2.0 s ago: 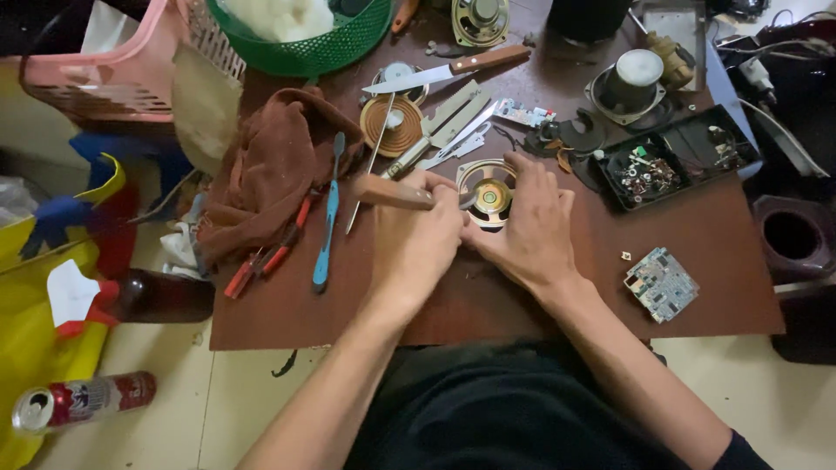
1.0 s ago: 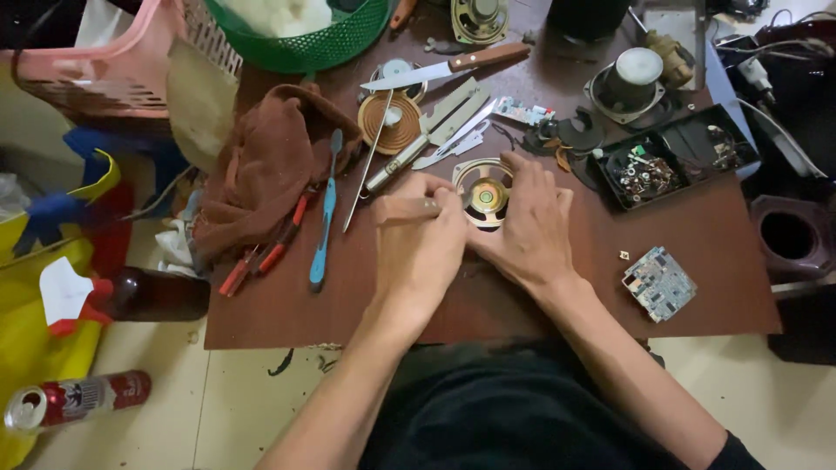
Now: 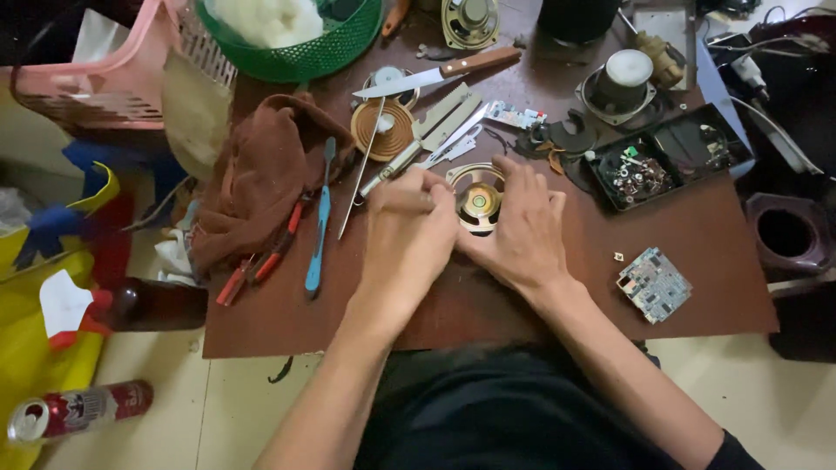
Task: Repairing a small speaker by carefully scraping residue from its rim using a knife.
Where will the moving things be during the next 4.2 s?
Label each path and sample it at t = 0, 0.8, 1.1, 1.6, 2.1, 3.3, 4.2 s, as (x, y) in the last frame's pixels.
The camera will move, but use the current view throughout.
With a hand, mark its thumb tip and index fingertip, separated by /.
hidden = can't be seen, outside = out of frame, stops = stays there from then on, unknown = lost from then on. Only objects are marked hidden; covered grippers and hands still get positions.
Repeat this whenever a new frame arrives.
wooden-handled knife: (421, 202) (408, 217) (398, 209) (410, 219) (419, 219) (413, 215) (419, 203)

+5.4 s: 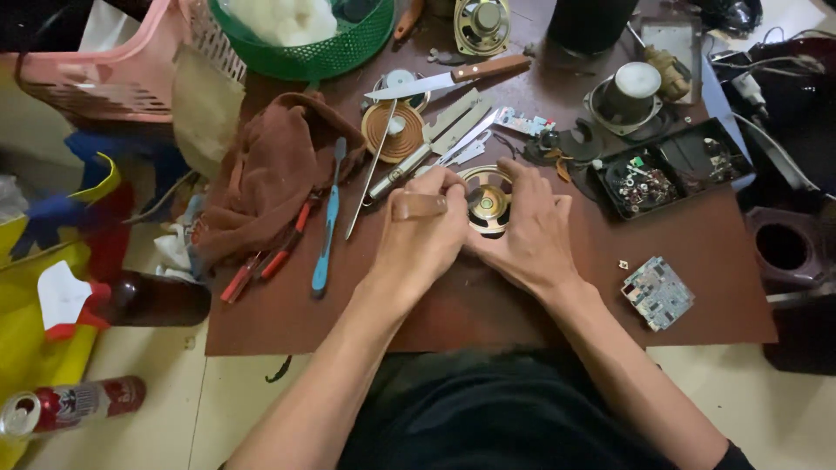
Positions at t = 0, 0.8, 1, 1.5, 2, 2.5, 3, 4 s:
wooden-handled knife: (434, 205) (464, 227) (468, 216) (468, 234) (456, 238) (456, 228) (455, 225) (473, 279)
left hand: (455, 190)/(467, 198) (468, 203)/(475, 202) (466, 201)/(472, 201) (472, 204)/(482, 198) (473, 200)/(485, 200) (463, 206)/(473, 204) (459, 197)/(475, 196) (478, 236)/(489, 212)
right hand: (457, 231)/(500, 163) (471, 239)/(496, 162) (472, 234)/(495, 162) (470, 236)/(494, 162) (469, 238)/(494, 162) (466, 239)/(494, 162) (468, 237)/(496, 161) (479, 238)/(526, 188)

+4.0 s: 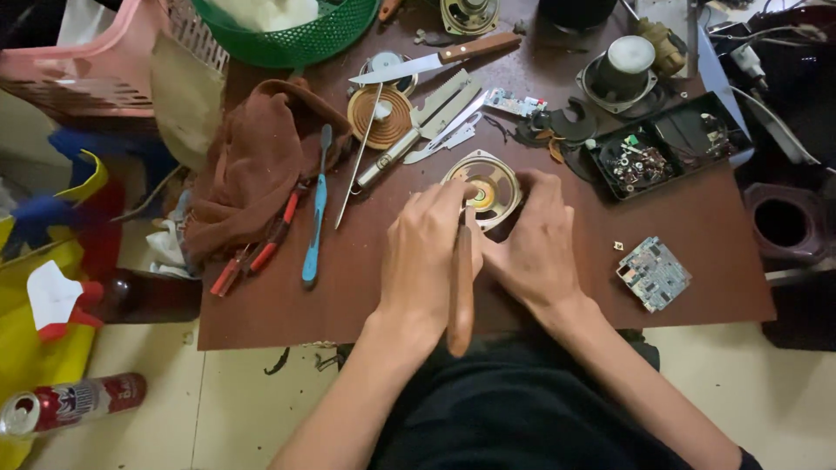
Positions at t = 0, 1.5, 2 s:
wooden-handled knife: (462, 268) (446, 268) (489, 296)
left hand: (466, 223)/(476, 199) (484, 208)/(479, 206) (492, 217)/(489, 204)
right hand: (469, 226)/(515, 172) (477, 216)/(512, 170) (487, 215)/(512, 170)

